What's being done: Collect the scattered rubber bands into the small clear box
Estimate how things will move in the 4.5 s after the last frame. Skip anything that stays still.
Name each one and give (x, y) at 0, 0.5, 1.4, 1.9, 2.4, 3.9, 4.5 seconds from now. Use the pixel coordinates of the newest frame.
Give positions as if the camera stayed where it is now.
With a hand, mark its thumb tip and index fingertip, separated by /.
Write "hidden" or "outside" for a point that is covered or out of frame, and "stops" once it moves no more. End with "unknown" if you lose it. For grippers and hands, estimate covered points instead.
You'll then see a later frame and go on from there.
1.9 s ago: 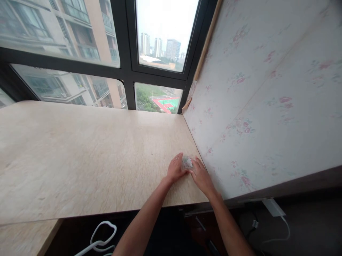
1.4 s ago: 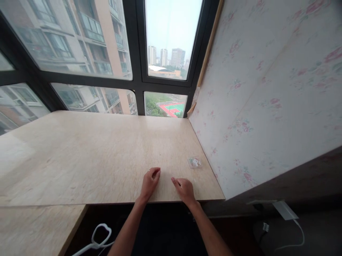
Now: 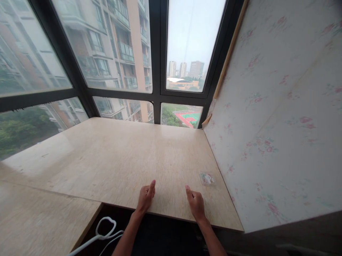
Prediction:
small clear plastic box: (207, 179) (207, 179) (207, 179) (207, 179) (207, 179) (171, 177) (165, 177)
clear plastic box lid: (207, 177) (207, 177) (207, 177) (207, 177) (207, 177) (171, 174) (166, 174)
bunch of colored rubber bands: (207, 179) (207, 179) (207, 179) (207, 179) (207, 179) (171, 177) (164, 177)
left hand: (155, 181)/(151, 196) (147, 180)/(145, 194) (152, 181)/(145, 192) (155, 184)/(146, 194) (154, 182)/(148, 192) (170, 177)/(167, 168) (163, 179)/(160, 168)
right hand: (186, 187)/(193, 201) (185, 189)/(191, 200) (191, 188)/(196, 201) (190, 187)/(192, 204) (194, 192)/(198, 209) (172, 177)/(172, 168) (165, 179)/(159, 175)

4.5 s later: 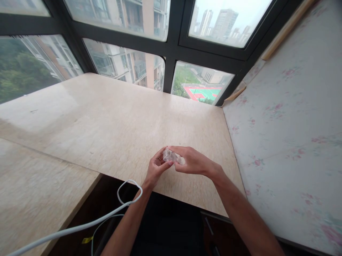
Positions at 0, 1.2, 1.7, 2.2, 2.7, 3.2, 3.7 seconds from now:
small clear plastic box: (172, 157) (127, 144) (105, 129) (143, 134) (213, 173) (220, 174) (222, 171)
clear plastic box lid: (175, 156) (208, 167) (225, 180) (226, 177) (241, 171) (230, 156) (225, 154)
bunch of colored rubber bands: (172, 157) (129, 145) (113, 134) (111, 131) stops
left hand: (172, 162)/(168, 147) (120, 137)/(134, 135) (113, 127)/(104, 126) (145, 130)/(144, 122) (216, 181)/(212, 159) (220, 183)/(220, 163) (219, 180)/(218, 156)
right hand: (176, 163)/(167, 157) (208, 163)/(205, 160) (223, 178)/(221, 172) (226, 179)/(227, 171) (244, 173)/(246, 166) (233, 157)/(234, 155) (239, 164)/(247, 157)

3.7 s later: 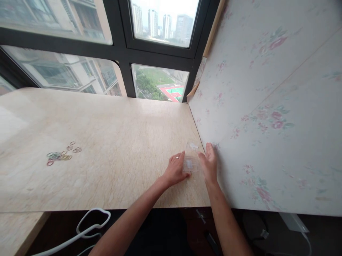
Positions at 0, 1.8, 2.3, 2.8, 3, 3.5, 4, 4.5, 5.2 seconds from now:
bunch of colored rubber bands: (61, 154) (62, 164) (60, 160) (62, 158) (61, 158) (60, 156) (60, 158) (58, 157) (95, 154)
left hand: (189, 174)/(185, 151) (83, 144)/(83, 152) (65, 132)/(62, 138) (79, 133)/(77, 131) (73, 132)/(68, 135) (56, 146)/(53, 144) (27, 153)/(26, 154) (78, 154)/(71, 151) (90, 160)/(92, 161)

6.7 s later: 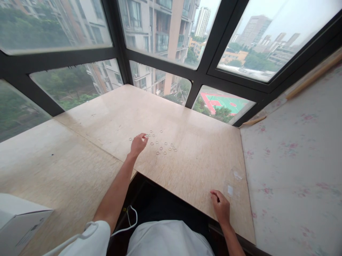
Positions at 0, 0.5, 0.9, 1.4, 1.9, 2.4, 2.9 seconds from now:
left hand: (148, 138)/(147, 135) (171, 143)/(170, 142) (149, 135)/(150, 133) (140, 127)/(142, 125) (186, 154)/(189, 151) (193, 172)/(195, 173) (194, 171)/(195, 172)

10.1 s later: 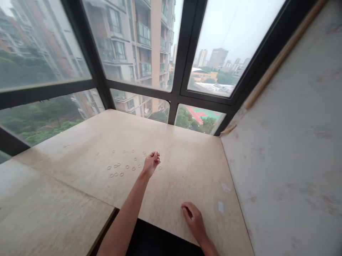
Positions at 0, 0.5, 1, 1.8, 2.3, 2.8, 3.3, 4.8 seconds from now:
small rubber band: (159, 156) (217, 190) hidden hidden hidden hidden hidden hidden
yellow rubber band: hidden hidden hidden hidden (152, 165) (158, 168) (209, 190) hidden
left hand: (159, 153)/(157, 155) (217, 190)/(217, 192) (198, 191)/(197, 192) (173, 205)/(170, 210) (172, 207)/(167, 211) (173, 205)/(168, 210) (174, 203)/(168, 209) (119, 172)/(122, 171)
right hand: (184, 209)/(181, 209) (206, 221)/(204, 236) (204, 222)/(211, 243) (165, 176)/(165, 178) (153, 165)/(153, 163) (158, 169)/(161, 169) (208, 188)/(212, 192) (202, 221)/(200, 225)

